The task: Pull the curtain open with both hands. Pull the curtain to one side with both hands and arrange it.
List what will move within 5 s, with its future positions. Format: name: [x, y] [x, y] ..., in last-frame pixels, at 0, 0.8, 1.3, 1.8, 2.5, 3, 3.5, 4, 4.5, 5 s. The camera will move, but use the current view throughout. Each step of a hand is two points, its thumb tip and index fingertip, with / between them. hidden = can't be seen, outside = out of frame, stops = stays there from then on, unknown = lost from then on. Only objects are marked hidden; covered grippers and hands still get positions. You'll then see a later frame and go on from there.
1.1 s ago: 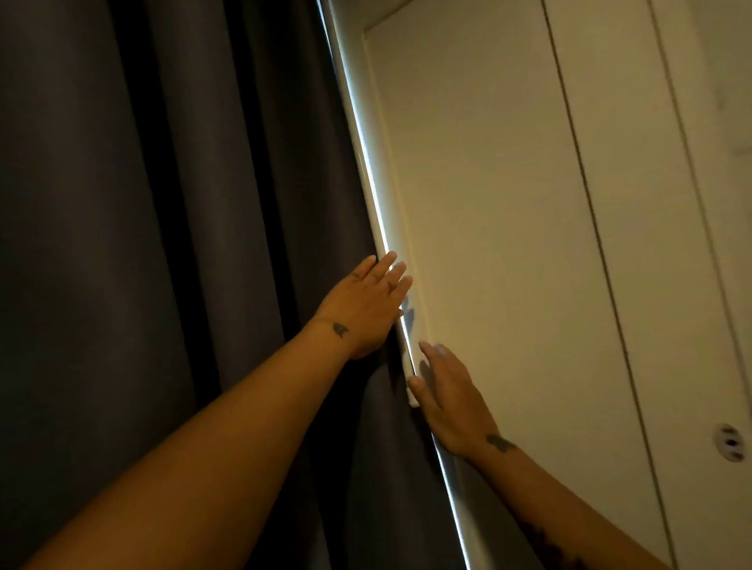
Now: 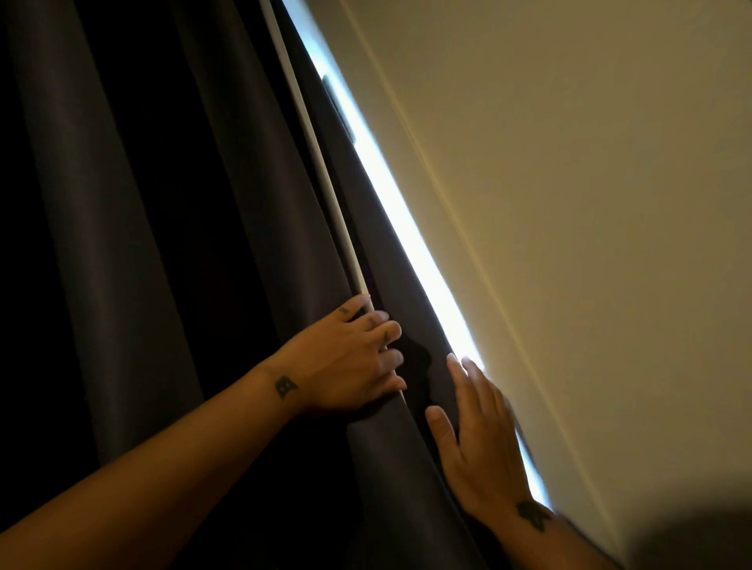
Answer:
dark grey-purple curtain: [211, 270] [200, 275] [153, 255] [3, 363] hidden hidden hidden hidden hidden hidden
left hand: [408, 376]/[406, 347] [403, 328]/[388, 303] [350, 329]/[327, 312] [264, 290]/[252, 268] outside unknown
right hand: [424, 397]/[443, 355] [378, 453]/[393, 380] [291, 409]/[351, 328] [243, 453]/[274, 383] outside unknown

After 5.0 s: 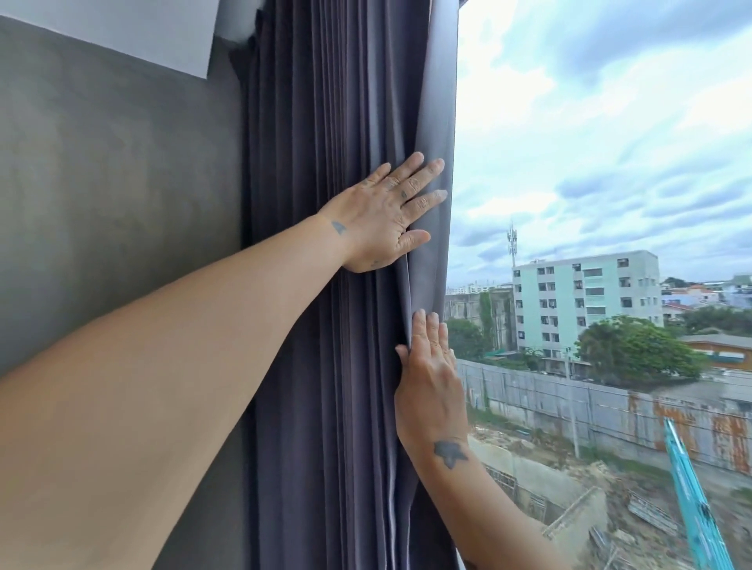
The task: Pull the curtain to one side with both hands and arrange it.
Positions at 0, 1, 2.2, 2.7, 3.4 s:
dark grey-purple curtain: [347, 300] [275, 315] [220, 307] [214, 313] [207, 337]
left hand: [429, 227]/[446, 179] [309, 276]/[319, 248] [245, 279]/[251, 257] [241, 283]/[249, 260] [243, 311]/[259, 284]
right hand: [404, 341]/[423, 312] [298, 345]/[311, 325] [232, 321]/[245, 326] [226, 327]/[242, 333] [220, 357]/[252, 338]

